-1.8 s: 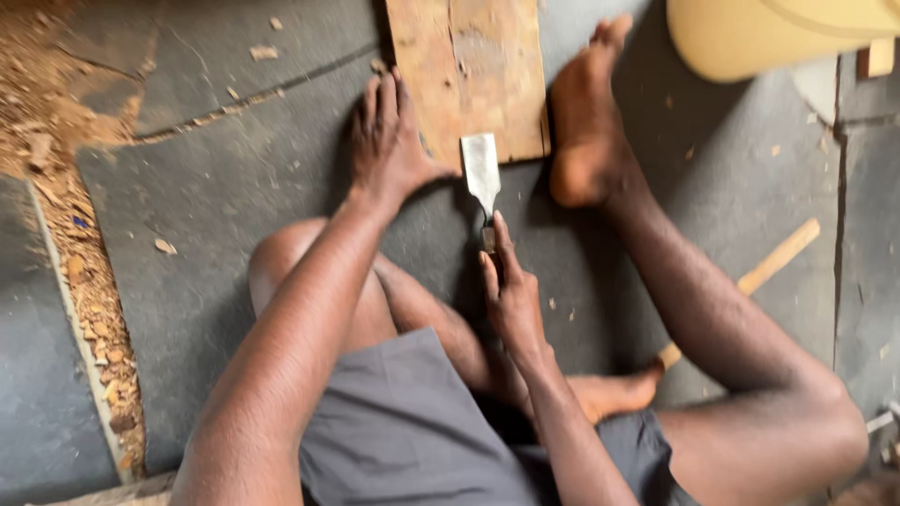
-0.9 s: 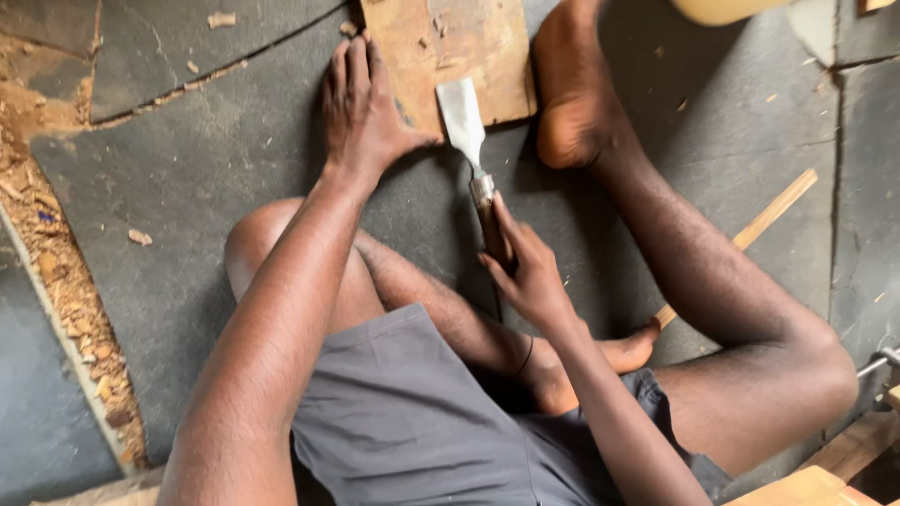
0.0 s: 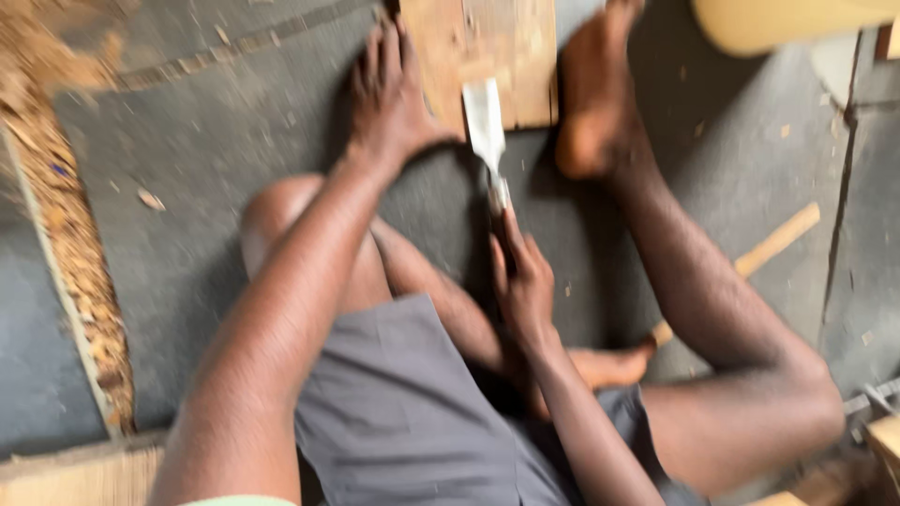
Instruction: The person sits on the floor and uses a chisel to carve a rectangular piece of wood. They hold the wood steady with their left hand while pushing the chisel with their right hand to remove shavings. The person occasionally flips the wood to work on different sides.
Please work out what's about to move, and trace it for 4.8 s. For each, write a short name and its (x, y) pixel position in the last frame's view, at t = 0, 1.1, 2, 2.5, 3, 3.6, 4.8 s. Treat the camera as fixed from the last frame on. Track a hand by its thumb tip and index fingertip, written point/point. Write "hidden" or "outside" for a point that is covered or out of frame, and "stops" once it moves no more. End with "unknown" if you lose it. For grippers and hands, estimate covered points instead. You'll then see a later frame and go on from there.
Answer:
wide chisel with wooden handle: (495, 174) (496, 156) (489, 144) (491, 155) (486, 163) (500, 156) (527, 132)
rectangular wooden board: (480, 49) (478, 54) (478, 73) (472, 60) (474, 45) (476, 64) (466, 72)
left hand: (463, 138)/(399, 23) (458, 149)/(400, 36) (451, 143)/(396, 31) (455, 142)/(397, 32) (456, 142)/(399, 27) (456, 145)/(397, 34) (461, 159)/(460, 73)
right hand: (493, 240)/(506, 203) (500, 222)/(510, 179) (494, 206)/(507, 166) (486, 207)/(501, 165) (478, 211)/(498, 164) (496, 205)/(514, 161) (526, 182)/(542, 136)

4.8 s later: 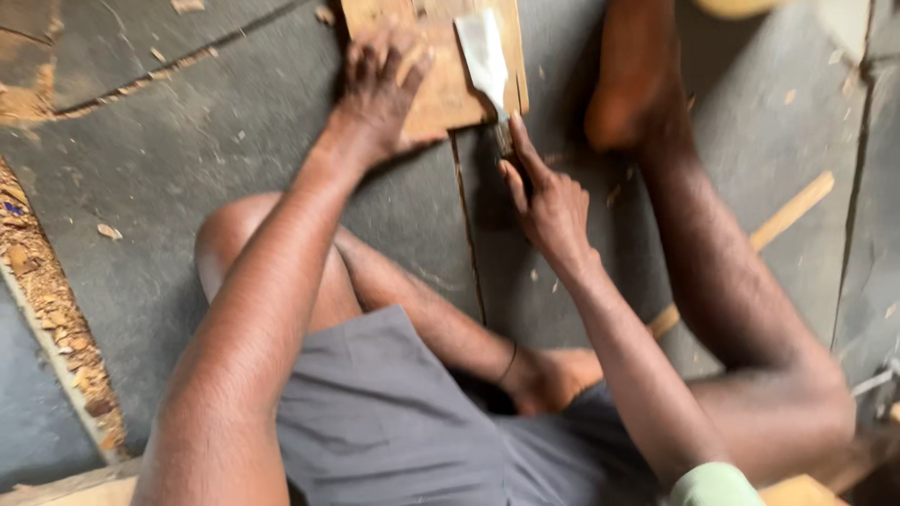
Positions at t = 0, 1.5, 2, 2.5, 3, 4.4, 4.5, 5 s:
wide chisel with wooden handle: (501, 115) (493, 152) (490, 118) (485, 119) (518, 96) (533, 122) (534, 113) (541, 107)
rectangular wooden board: (433, 49) (438, 26) (435, 14) (434, 5) outside (385, 15) (385, 7) outside
left hand: (438, 144)/(427, 51) (447, 139)/(371, 1) (446, 136)/outside (445, 123)/outside (450, 2)/(365, 1) (393, 103)/outside (388, 116)/outside (400, 51)/outside
right hand: (504, 169)/(517, 119) (495, 225)/(518, 168) (498, 205)/(509, 151) (494, 200)/(504, 149) (515, 177)/(533, 133) (515, 212)/(554, 158) (515, 208)/(553, 154) (520, 196)/(557, 144)

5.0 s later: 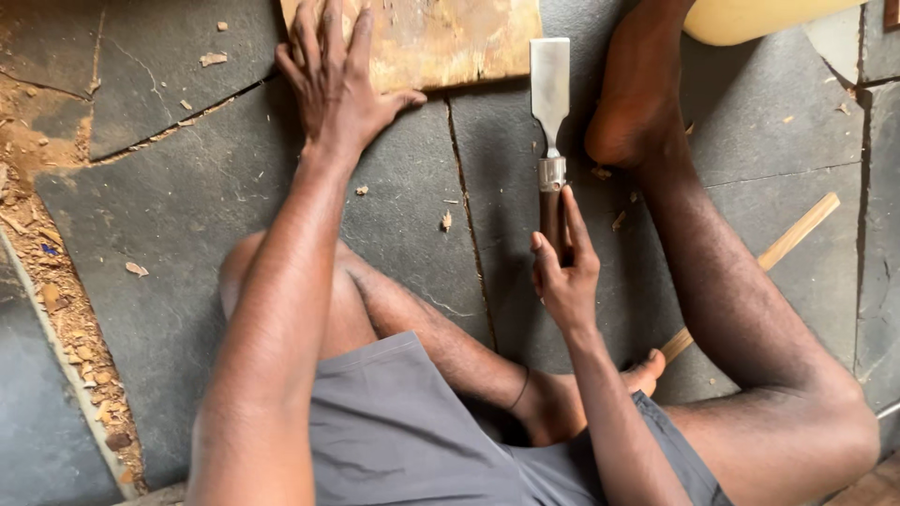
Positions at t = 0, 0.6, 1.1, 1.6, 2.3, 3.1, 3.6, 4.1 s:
wide chisel with wooden handle: (553, 153) (760, 141) (804, 158) (577, 119) (575, 113) (583, 137) (580, 133) (563, 111)
rectangular wooden board: (415, 28) (404, 40) (413, 39) outside outside (426, 3) stops
left hand: (419, 101)/outside (425, 131)/(389, 40) (445, 151)/(429, 73) (468, 124)/outside (498, 71)/outside (485, 80)/outside (486, 78)/outside (489, 87)/outside
right hand: (534, 238)/(570, 188) (652, 225)/(694, 173) (708, 230)/(767, 164) (567, 191)/(606, 113) (569, 170)/(597, 115) (587, 193)/(603, 144) (581, 180)/(599, 128) (560, 172)/(582, 117)

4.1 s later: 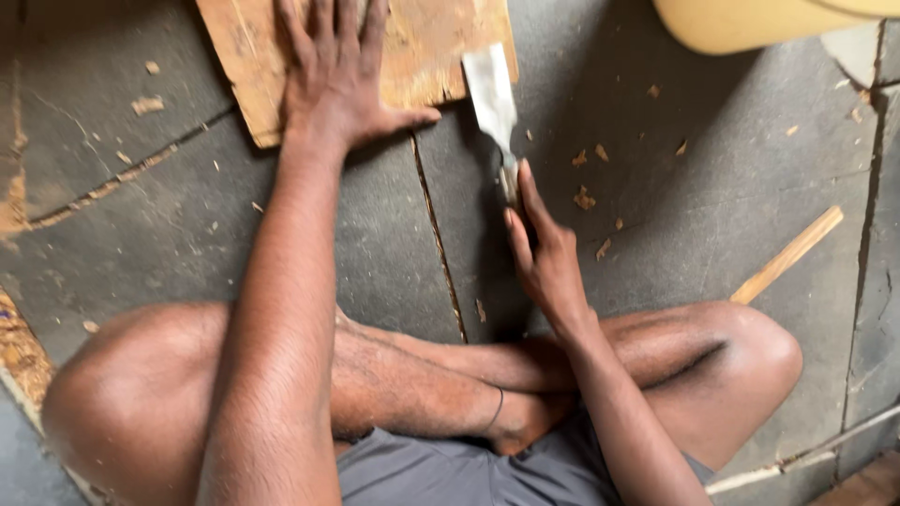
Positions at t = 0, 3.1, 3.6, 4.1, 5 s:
wide chisel with wooden handle: (508, 156) (495, 170) (499, 165) (499, 162) (489, 164)
right hand: (507, 217)/(526, 163) (494, 213)/(512, 157) (499, 213)/(518, 157) (499, 218)/(519, 162) (492, 228)/(511, 174)

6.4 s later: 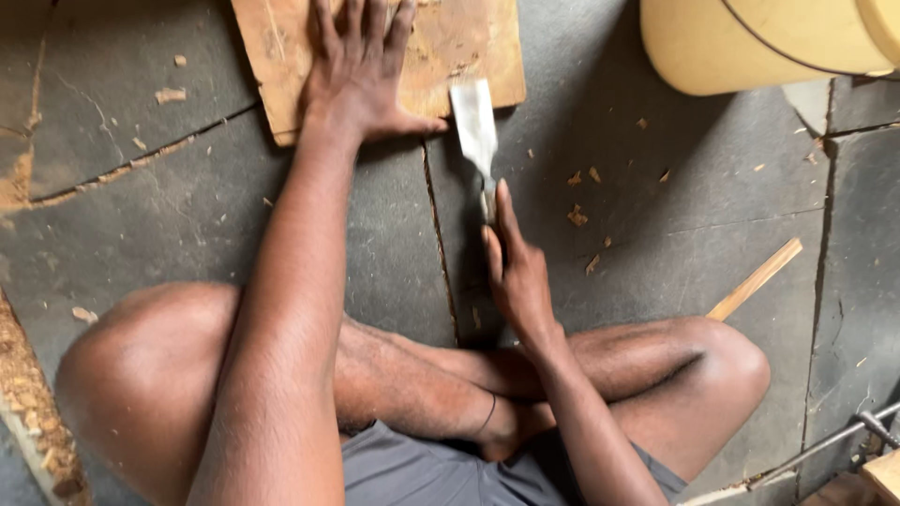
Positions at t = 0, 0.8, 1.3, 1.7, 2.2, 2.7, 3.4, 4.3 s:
wide chisel with wooden handle: (488, 183) (479, 183) (473, 189) (471, 168) (474, 203) (476, 164) (474, 199) (464, 192)
rectangular wooden board: (380, 51) (382, 40) (376, 45) (383, 40) (378, 46) (397, 42) (395, 56) (391, 45)
left hand: (436, 143)/(404, 4) (437, 133)/outside (434, 128)/outside (436, 118)/outside (432, 136)/outside (409, 145)/(406, 3) (404, 149)/(410, 10) (404, 148)/outside
right hand: (485, 242)/(505, 192) (473, 234)/(495, 184) (472, 230)/(494, 179) (469, 222)/(490, 171) (473, 225)/(492, 170) (474, 224)/(495, 174) (467, 223)/(489, 170) (457, 235)/(481, 184)

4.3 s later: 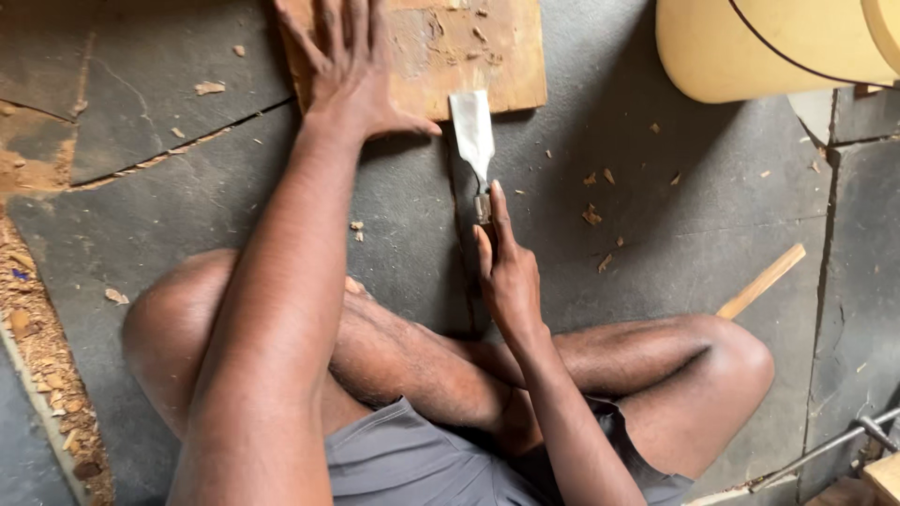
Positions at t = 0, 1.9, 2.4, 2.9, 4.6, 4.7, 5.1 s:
wide chisel with wooden handle: (482, 187) (452, 162) (432, 170) (430, 180) (545, 149) (549, 161) (536, 145)
left hand: (423, 145)/outside (384, 157)/(374, 14) stops
right hand: (473, 228)/(499, 179) (450, 224)/(473, 175) (424, 210)/(450, 157) (422, 227)/(447, 172) (540, 199)/(565, 149) (542, 189)/(573, 132) (527, 182)/(558, 134)

